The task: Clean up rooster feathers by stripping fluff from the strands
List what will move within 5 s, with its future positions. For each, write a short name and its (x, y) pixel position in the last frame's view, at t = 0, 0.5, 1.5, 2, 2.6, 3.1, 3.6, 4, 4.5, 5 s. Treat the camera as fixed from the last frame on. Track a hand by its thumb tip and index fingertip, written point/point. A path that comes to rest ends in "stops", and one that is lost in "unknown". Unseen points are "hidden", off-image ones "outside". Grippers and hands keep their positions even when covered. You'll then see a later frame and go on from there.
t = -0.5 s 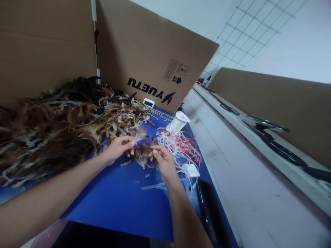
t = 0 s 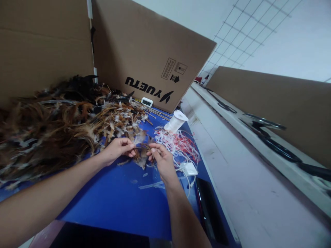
small bunch of brown rooster feathers: (140, 139) (142, 140) (146, 143) (148, 148) (147, 145) (147, 145) (149, 146) (150, 147) (146, 142) (133, 127)
left hand: (137, 146)/(134, 149) (137, 146)/(134, 150) (142, 150)/(139, 154) (144, 158)/(141, 160) (142, 153)/(139, 155) (141, 150)/(138, 155) (142, 152)/(141, 155) (141, 153)/(142, 156) (137, 146)/(137, 151) (129, 135)/(128, 138)
right hand: (152, 148)/(150, 146) (160, 145)/(160, 142) (154, 151)/(158, 144) (157, 149)/(163, 143) (150, 153)/(154, 147) (149, 151)/(151, 154) (149, 150)/(150, 152) (146, 151)/(148, 152) (151, 150)/(151, 152) (146, 160)/(144, 162)

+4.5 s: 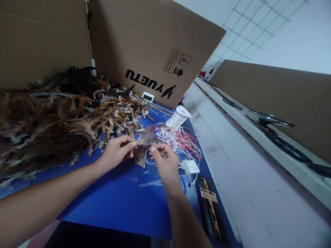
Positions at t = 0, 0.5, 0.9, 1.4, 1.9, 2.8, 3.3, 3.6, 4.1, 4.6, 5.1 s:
small bunch of brown rooster feathers: (146, 138) (133, 123) (132, 122) (136, 125) (145, 137) (144, 135) (148, 143) (141, 134) (146, 140) (149, 145) (149, 145)
left hand: (137, 143)/(137, 148) (129, 131)/(128, 135) (129, 131)/(128, 135) (132, 134)/(130, 139) (138, 143)/(136, 146) (138, 143)/(136, 147) (139, 149)/(138, 153) (137, 141)/(135, 145) (140, 146)/(137, 152) (140, 149)/(139, 156) (140, 150)/(140, 155)
right hand: (151, 147)/(152, 149) (146, 157)/(145, 160) (148, 155)/(145, 154) (147, 158)/(146, 162) (146, 153)/(147, 154) (142, 161)/(141, 155) (138, 159)/(139, 158) (145, 155)/(147, 158) (152, 151)/(154, 150) (149, 150)/(150, 150) (147, 151)/(147, 151)

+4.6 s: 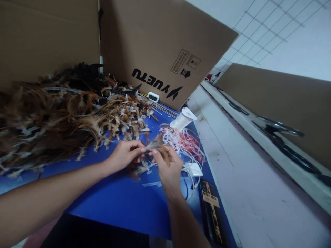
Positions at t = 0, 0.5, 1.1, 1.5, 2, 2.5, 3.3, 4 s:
small bunch of brown rooster feathers: (155, 145) (154, 145) (154, 146) (154, 145) (153, 143) (154, 146) (154, 144) (147, 131)
left hand: (146, 149)/(144, 155) (146, 149)/(145, 155) (146, 149)/(145, 153) (146, 147)/(144, 153) (147, 147)/(145, 153) (146, 150)/(145, 155) (147, 147)/(145, 154) (142, 139)/(140, 143)
right hand: (155, 150)/(156, 150) (152, 151)/(153, 151) (151, 151)/(151, 150) (151, 152)/(150, 152) (151, 152)/(149, 153) (151, 152)/(150, 151) (151, 153)/(151, 149) (154, 155)/(151, 154)

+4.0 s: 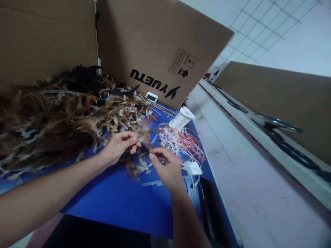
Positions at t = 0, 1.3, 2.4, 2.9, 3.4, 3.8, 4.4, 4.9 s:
small bunch of brown rooster feathers: (145, 131) (141, 128) (145, 132) (148, 137) (150, 140) (151, 142) stops
left hand: (139, 139)/(138, 143) (136, 133)/(134, 137) (142, 142)/(139, 144) (144, 143)/(140, 146) (145, 145)/(141, 148) (146, 148)/(142, 151) (146, 147)/(142, 151) (146, 149)/(142, 155)
right hand: (152, 155)/(149, 154) (147, 157)/(146, 161) (163, 151)/(164, 155) (146, 153)/(146, 150) (150, 150)/(151, 155) (151, 149)/(152, 153) (149, 149)/(151, 153) (148, 152)/(149, 155)

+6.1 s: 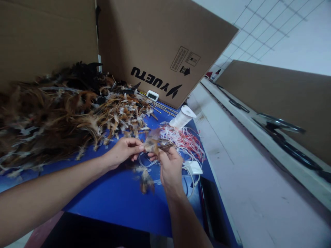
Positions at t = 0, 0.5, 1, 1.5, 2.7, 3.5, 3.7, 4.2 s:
small bunch of brown rooster feathers: (153, 143) (154, 145) (155, 143) (155, 144) (158, 145) (150, 130) (149, 130) (149, 127)
left hand: (146, 147)/(143, 152) (146, 148)/(144, 153) (144, 146)/(143, 149) (143, 148)/(142, 150) (147, 155)/(143, 158) (144, 139)/(140, 140) stops
right hand: (157, 148)/(156, 146) (156, 149)/(156, 148) (154, 147)/(155, 147) (146, 150)/(148, 150) (153, 156)/(151, 157) (145, 170)/(143, 169) (146, 169)/(145, 171) (152, 159)/(151, 157)

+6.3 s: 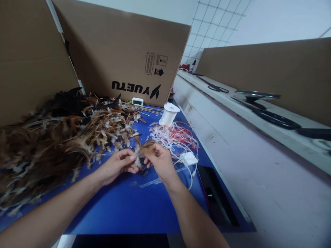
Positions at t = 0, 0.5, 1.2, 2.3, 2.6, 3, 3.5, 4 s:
small bunch of brown rooster feathers: (143, 148) (143, 147) (145, 149) (145, 149) (145, 149) (144, 149) (141, 149) (137, 146)
left hand: (137, 158)/(134, 159) (135, 154)/(133, 158) (134, 156)/(134, 160) (135, 156)/(134, 161) (135, 156)/(134, 162) (135, 156)/(134, 161) (132, 154)/(132, 159) (127, 150)/(128, 154)
right hand: (143, 150)/(147, 153) (143, 150)/(146, 152) (139, 153)/(143, 152) (139, 152)/(144, 153) (139, 152)/(143, 153) (138, 153)/(142, 153) (150, 147)/(149, 145) (143, 153)/(141, 153)

